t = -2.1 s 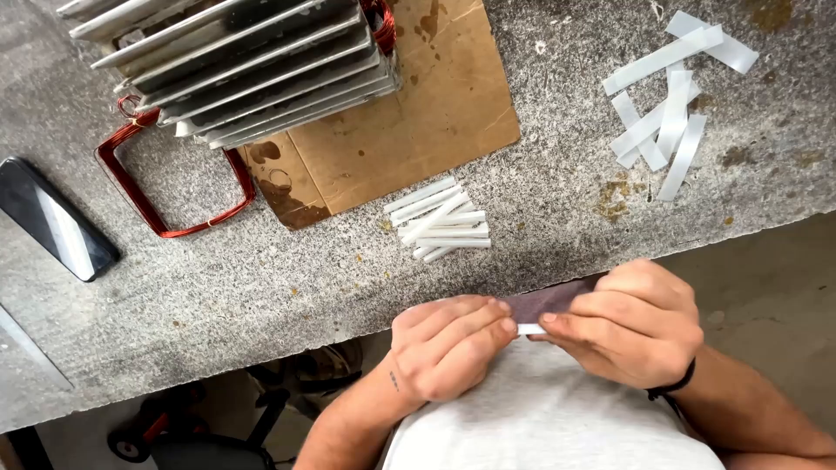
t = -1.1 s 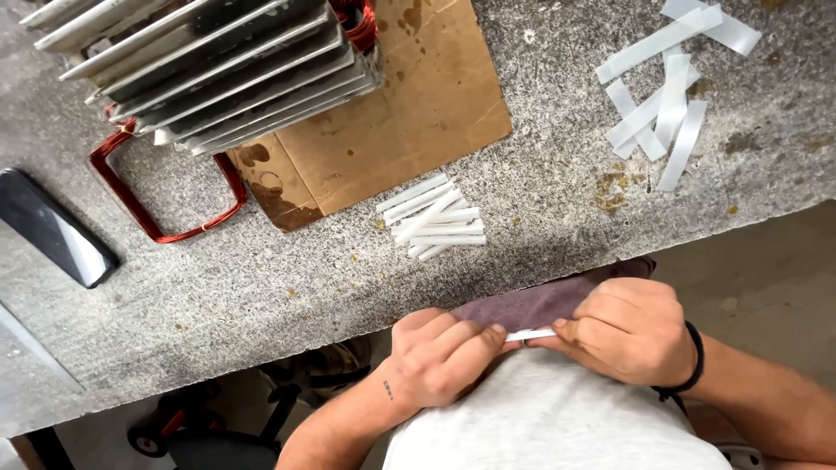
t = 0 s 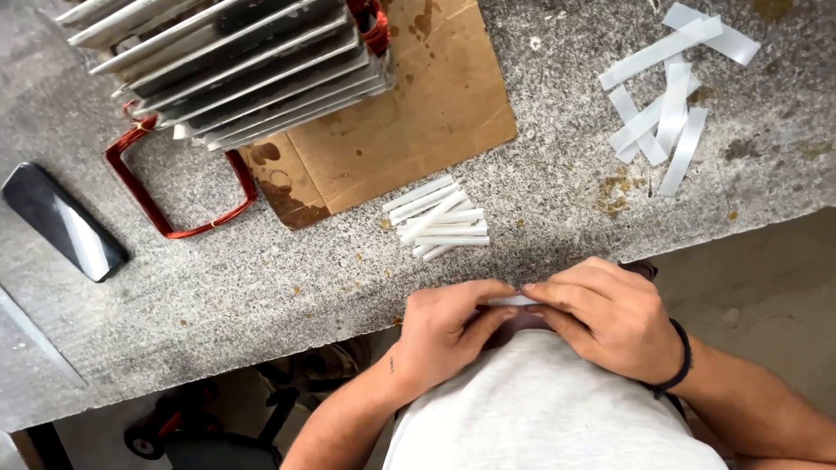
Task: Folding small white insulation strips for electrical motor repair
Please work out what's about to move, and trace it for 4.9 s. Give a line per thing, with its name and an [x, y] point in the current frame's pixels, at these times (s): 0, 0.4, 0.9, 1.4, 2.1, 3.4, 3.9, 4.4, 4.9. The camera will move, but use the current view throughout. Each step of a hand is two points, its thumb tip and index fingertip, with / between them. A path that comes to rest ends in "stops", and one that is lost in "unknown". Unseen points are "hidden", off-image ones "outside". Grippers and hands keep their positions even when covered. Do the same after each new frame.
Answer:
white insulation strip: [517, 300] [519, 302] [532, 328] [547, 321] [539, 310] hidden hidden hidden hidden
white insulation strip: [684, 151] [684, 151] [684, 151] [684, 151] [684, 151] [608, 166] [530, 280] [520, 310] [519, 298]
left hand: [511, 309]/[511, 292] [514, 307]/[519, 301] [513, 330]/[516, 327] [519, 325]/[502, 328] [526, 311]/[526, 302] [581, 231]/[587, 190] [477, 312]/[505, 294] [501, 316]/[512, 300] [514, 313]/[512, 302]
right hand: [537, 304]/[529, 287] [533, 305]/[526, 300] [547, 330]/[552, 330] [561, 321]/[603, 327] [546, 317]/[547, 302] [616, 182]/[618, 173] [564, 281]/[551, 275] [552, 311]/[540, 300] [530, 302]/[532, 294]

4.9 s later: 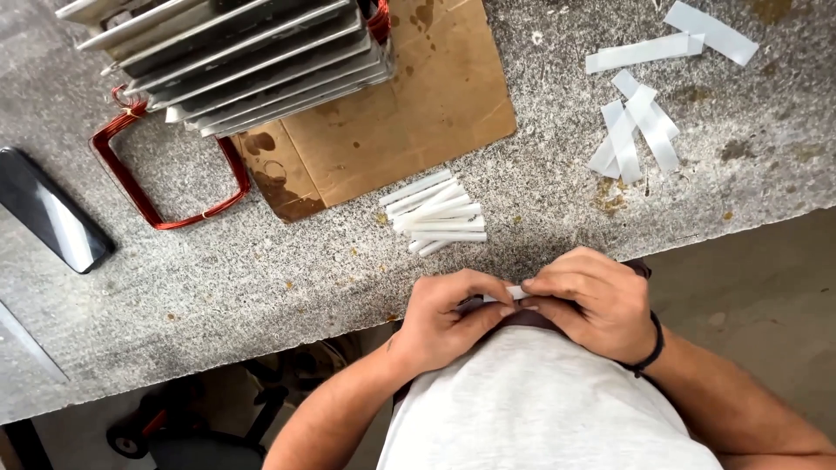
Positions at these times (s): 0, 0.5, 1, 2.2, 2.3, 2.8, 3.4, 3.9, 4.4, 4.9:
white insulation strip: [515, 294] [518, 291] [534, 309] [519, 298] [529, 286] [528, 283] [523, 289] [532, 305] [521, 300] [523, 296]
left hand: [509, 309]/[508, 298] [515, 295]/[517, 280] [509, 309]/[518, 315] [526, 308]/[516, 267] [517, 299]/[517, 281] [519, 290]/[524, 282] [515, 291]/[519, 291] [506, 304]/[509, 308] [504, 310]/[489, 306] [502, 305]/[514, 294]
right hand: [526, 298]/[528, 290] [526, 289]/[526, 282] [547, 309]/[553, 307] [529, 303]/[518, 297] [531, 295]/[525, 276] [536, 285]/[532, 280] [530, 289]/[530, 289] [540, 301]/[562, 309] [529, 312]/[530, 282] [528, 310]/[527, 291]

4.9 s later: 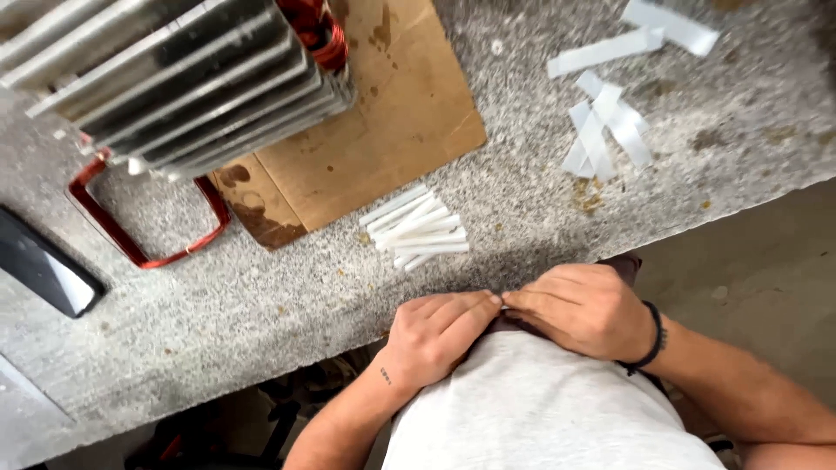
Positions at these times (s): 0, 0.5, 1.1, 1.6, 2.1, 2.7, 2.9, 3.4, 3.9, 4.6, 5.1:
white insulation strip: [588, 56] [598, 57] [551, 44] [536, 207] [493, 254] [495, 261] [496, 270] [503, 297] [495, 300] [505, 279] [501, 285]
bunch of folded white strips: [414, 227] [414, 227] [441, 222] [459, 206] stops
left hand: [484, 315]/[495, 303] [408, 252]/[412, 243] [464, 243]/[448, 188] [484, 242]/[497, 203] [484, 270]/[475, 254] [484, 273]/[484, 262] [484, 276]/[486, 278] [462, 302]/[451, 318] [458, 311]/[466, 309] [506, 313]/[486, 284] [488, 296]/[491, 281]
right hand: [510, 317]/[508, 298] [583, 91]/[603, 50] [532, 71]/[544, 61] [542, 244]/[559, 211] [509, 269]/[507, 253] [493, 262]/[494, 258] [500, 270]/[500, 269] [521, 297]/[566, 301] [500, 303]/[508, 291] [512, 290]/[507, 284] [510, 287]/[503, 280]

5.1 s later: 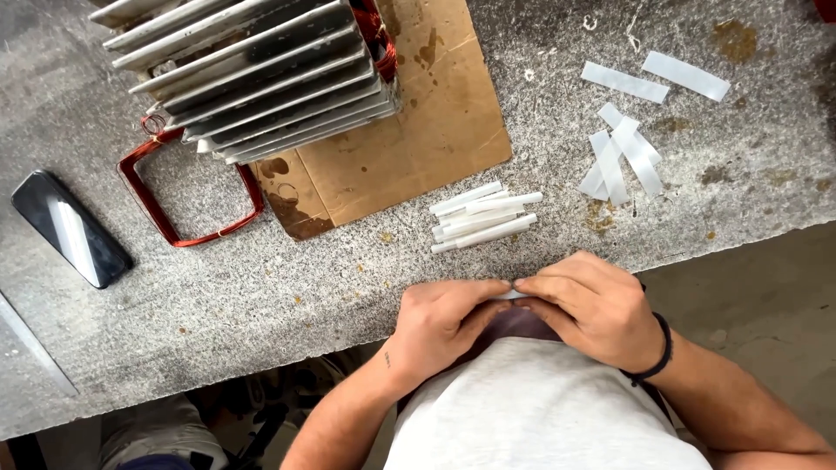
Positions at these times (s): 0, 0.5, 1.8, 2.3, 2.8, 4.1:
white insulation strip: [513, 294] [510, 292] [494, 285] hidden hidden hidden
white insulation strip: [640, 163] [640, 163] hidden hidden hidden [682, 164]
bunch of folded white strips: [483, 215] [483, 215] [483, 215] [482, 235] [481, 255] [617, 128]
left hand: [503, 300]/[508, 287] [498, 296]/[505, 292] [471, 299]/[482, 277] [453, 256]/[460, 239] [445, 272]/[448, 268] [578, 153]/[583, 122]
right hand: [525, 293]/[519, 286] [518, 290]/[513, 288] [505, 286]/[493, 274] unknown

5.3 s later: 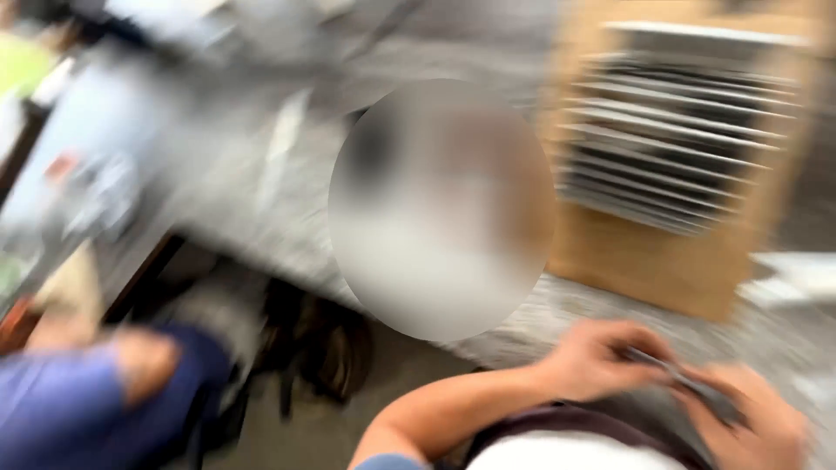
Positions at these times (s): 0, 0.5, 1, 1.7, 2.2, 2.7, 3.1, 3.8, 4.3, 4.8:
white insulation strip: [679, 379] [679, 407] [679, 438] [686, 461] [676, 446] [665, 436] [649, 450] [696, 422] [673, 307] [695, 366]
left hand: [662, 375]/[667, 362] [588, 355]/[598, 318] [655, 430]/[671, 423] [661, 440]/[656, 451] [648, 434]/[647, 434] [669, 437]/[648, 425] [641, 437]/[609, 437] [680, 442]/[676, 441] [635, 307]/[650, 288] [668, 355]/[673, 358]

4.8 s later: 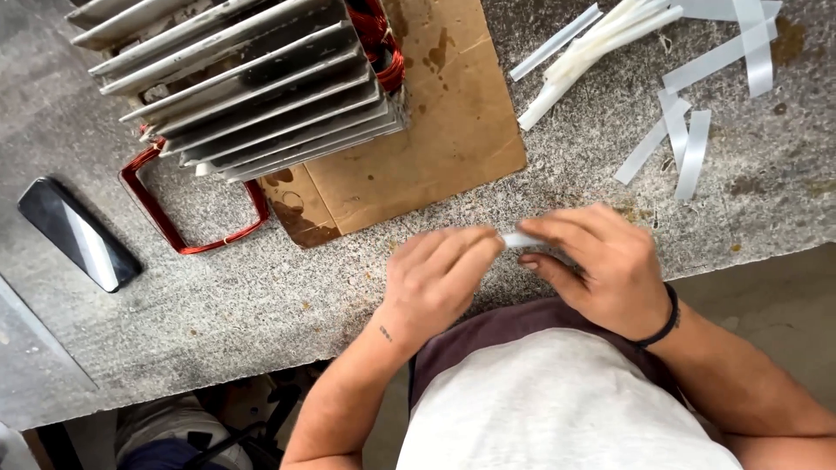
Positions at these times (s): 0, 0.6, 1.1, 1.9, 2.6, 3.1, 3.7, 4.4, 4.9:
white insulation strip: [517, 240] [519, 276] [524, 287] [530, 308] [533, 312] [527, 304] [549, 287] hidden hidden
white insulation strip: [675, 128] [675, 128] [675, 128] [675, 128] [675, 128] [675, 128] [675, 128] [601, 248] [626, 238]
white insulation strip: [648, 146] [648, 146] [648, 146] [648, 146] [648, 146] [648, 146] [648, 146] [632, 211] [630, 209]
left hand: [490, 245]/[496, 245] [514, 282]/[514, 271] [513, 293]/[517, 282] [511, 314]/[499, 313] [524, 315]/[519, 305] [523, 317]/[513, 299] [544, 285]/[539, 277] [622, 74]/outside [603, 278]/[622, 238]
right hand: [524, 253]/[524, 227] [526, 280]/[526, 275] [528, 286]/[527, 284] [534, 315]/[575, 316] [542, 313]/[540, 305] [541, 314]/[541, 289] [563, 285]/[562, 276] [611, 311]/[589, 284] [643, 251]/[650, 246]

